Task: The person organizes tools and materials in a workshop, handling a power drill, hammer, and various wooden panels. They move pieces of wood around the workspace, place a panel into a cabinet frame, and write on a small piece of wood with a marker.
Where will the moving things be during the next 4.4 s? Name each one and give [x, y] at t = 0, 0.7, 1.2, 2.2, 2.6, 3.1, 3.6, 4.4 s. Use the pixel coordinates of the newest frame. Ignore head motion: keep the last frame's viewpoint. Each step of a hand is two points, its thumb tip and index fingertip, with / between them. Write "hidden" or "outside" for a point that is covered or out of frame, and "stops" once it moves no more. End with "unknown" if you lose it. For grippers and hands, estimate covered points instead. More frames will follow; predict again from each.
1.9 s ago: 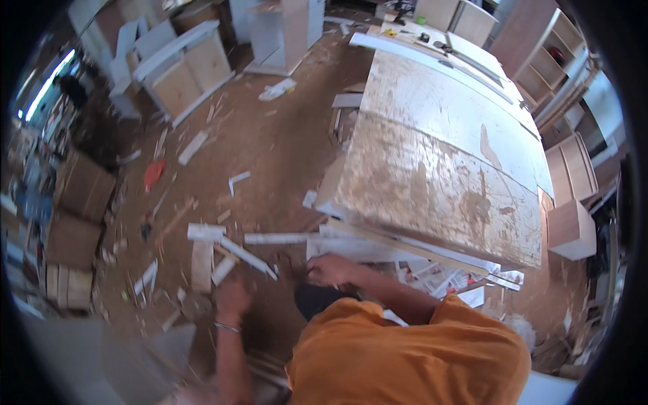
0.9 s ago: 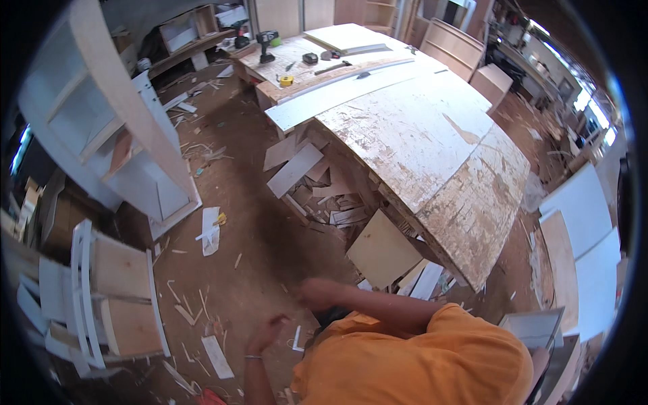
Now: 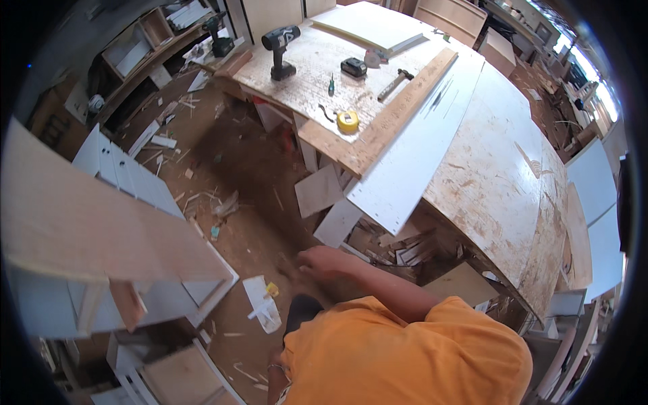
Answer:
black battery pack with red button: [376, 55] [376, 55] [369, 53] [335, 70] [329, 74] [331, 80] stops
black battery pack with white label: [353, 67] [353, 67] [353, 67] [353, 67] [310, 71] [304, 67] stops
left hand: [285, 339]/[286, 340] [219, 164]/[222, 166] [213, 142]/[214, 145] [213, 132]/[214, 136] [222, 115]/[221, 121] [236, 109]/[235, 114] [235, 114]/[234, 118] [221, 131]/[222, 135]
right hand: [304, 271]/[304, 263] [345, 87]/[359, 81] [365, 54]/[377, 63] [322, 70]/[346, 71] [304, 82]/[321, 74] [316, 64]/[318, 66] [317, 70]/[321, 71] [304, 69]/[313, 73]

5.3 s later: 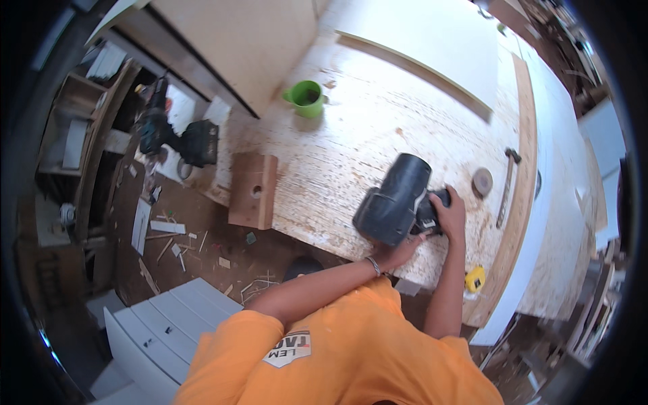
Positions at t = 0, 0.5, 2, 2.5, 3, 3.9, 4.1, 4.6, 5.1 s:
black battery pack with red button: [437, 200] [448, 216] [149, 187] [152, 138] stops
black battery pack with white label: [426, 219] [436, 244] [140, 223] [134, 136] [159, 106] stops
crumpled stained rag: hidden hidden [167, 148] [167, 148] [162, 140] [130, 129] stops
small gray glue bottle: hidden hidden [173, 158] [173, 158] [173, 158] [173, 158] [181, 154] [187, 144] [178, 143]
left hand: [424, 238]/[407, 208] [440, 234]/[431, 217] [137, 225]/[145, 218] [134, 136]/[142, 133] [160, 107]/[166, 99] [150, 115]/[155, 100] [156, 113]/[162, 98] [148, 127]/[151, 120] [169, 148]/[177, 139]
right hand: [432, 197]/[448, 187] [463, 207]/[456, 208] [145, 178]/[154, 174] [154, 136]/[166, 126] [154, 159]/[164, 144] [164, 165]/[183, 156] [166, 150]/[193, 155] [190, 142]/[206, 152] [175, 153]/[188, 150]

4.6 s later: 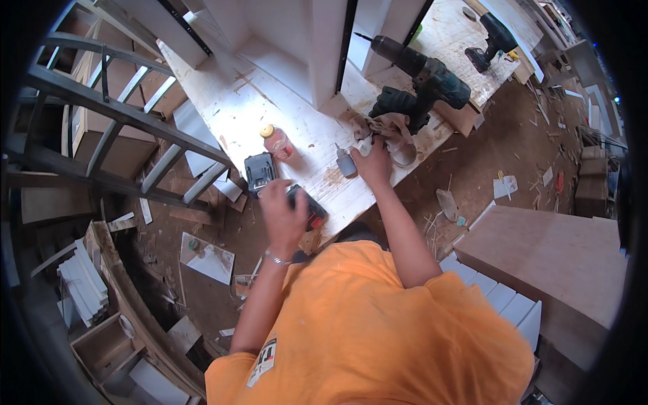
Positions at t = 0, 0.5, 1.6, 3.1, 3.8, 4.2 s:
black battery pack with red button: [309, 208] [309, 208] [301, 208] [284, 195] stops
small gray glue bottle: [345, 162] [337, 171] [316, 186] stops
small whitish glue bottle: [363, 145] [352, 170] [324, 181] stops
teal cordless drill with bit: [427, 89] [427, 89] [427, 89] [427, 89] [404, 97] [354, 114]
left hand: [299, 191]/[288, 183] [342, 181]/[332, 170] [275, 175]/[254, 158] [245, 207]/[236, 198] [396, 195]/[382, 167] [388, 192]/[373, 166]
right hand: [352, 151]/[378, 137] [349, 180]/[354, 163] [315, 235]/[309, 203] [367, 197]/[372, 191] [397, 112]/[396, 109] [346, 133]/[338, 109]

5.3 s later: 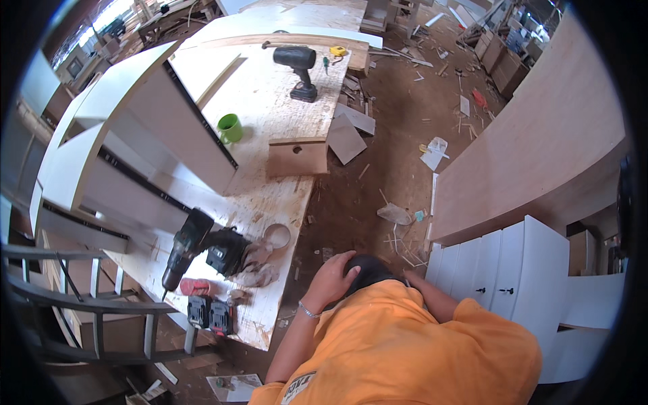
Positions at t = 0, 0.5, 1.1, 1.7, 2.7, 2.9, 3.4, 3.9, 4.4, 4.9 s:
yellow tape measure: [337, 52] [337, 52] [337, 52] [365, 65] [326, 69] [313, 80] [311, 83] [317, 80] stops
long white board: [283, 32] [283, 32] [283, 32] [283, 32] [326, 10] outside [353, 7] [369, 20] [346, 21] [334, 1]
left hand: [360, 268]/[355, 253] [416, 179]/[413, 173] [352, 65]/[334, 58] [371, 73]/[359, 65] [328, 76]/[315, 75] [315, 86]/[301, 88] [309, 88]/[296, 90] [369, 27]/[361, 29] [367, 35]/[366, 38] [354, 12]/[348, 12]
right hand: [398, 280]/[397, 279] [418, 234]/[415, 236] [433, 191]/[432, 195] [438, 126]/[439, 129] [373, 23]/[367, 25] outside [417, 18]/[412, 20] [400, 37]/[396, 39] [410, 51]/[408, 54] [435, 48]/[435, 50]

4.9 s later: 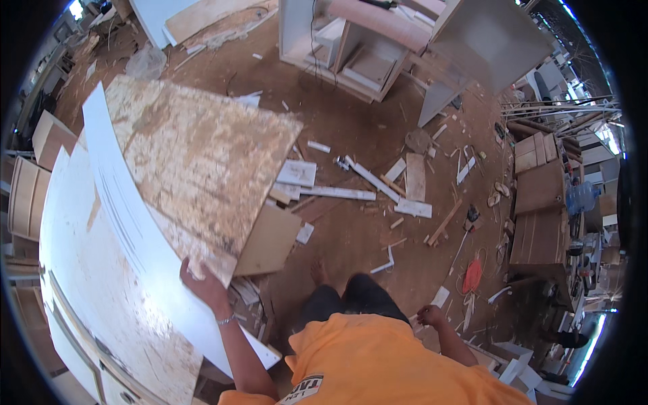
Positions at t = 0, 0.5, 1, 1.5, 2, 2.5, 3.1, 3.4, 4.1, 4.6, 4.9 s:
long white board: [137, 238] [119, 240] stops
left hand: [201, 265]/[185, 261] [226, 125]/[206, 124] [218, 111]/[197, 126] [204, 72]/[199, 79] [172, 56]/[172, 58] [148, 72]/[154, 73] [100, 102]/[102, 105] [85, 107]/[87, 110] [81, 217]/[77, 231] [56, 219]/[59, 222] [34, 198]/[33, 201]
right hand: [417, 312]/[416, 314] [425, 205]/[427, 209] [308, 21]/[309, 24] [264, 22]/[265, 24] [176, 11]/[179, 11] [167, 32]/[170, 32] [99, 86]/[102, 86] [61, 120]/[62, 121] [51, 136]/[53, 136] [50, 155]/[52, 155] [51, 174]/[53, 174]

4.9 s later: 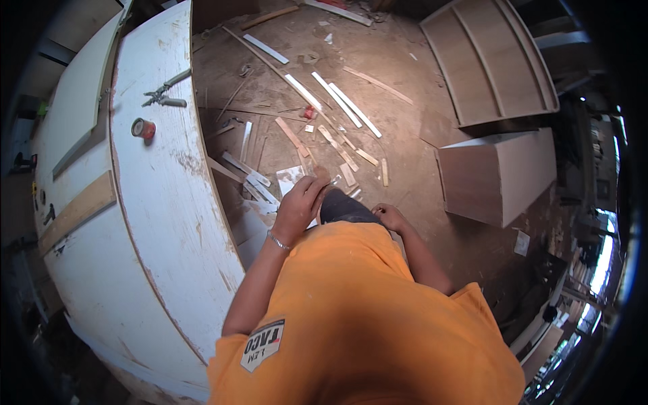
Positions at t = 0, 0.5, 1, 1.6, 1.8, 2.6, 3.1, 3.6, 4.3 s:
metal snips: [164, 94] [164, 94] [164, 94] [164, 94] [164, 94] [164, 94] [164, 94] [164, 94] [146, 88]
left hand: [315, 195]/[318, 184] [296, 112]/[296, 107] [224, 146]/[224, 152] [280, 135]/[273, 140] [323, 113]/[318, 117] [398, 121]/[394, 123] [343, 109]/[339, 113] [361, 99]/[363, 102] [162, 87]/[157, 99]
right hand: [375, 216]/[375, 216] [407, 160]/[404, 163] [379, 82]/[378, 86] [308, 19]/[308, 22] outside/[281, 2] [289, 21]/[290, 24] [306, 15]/[305, 19] [256, 26]/[257, 29] [145, 40]/[147, 43]

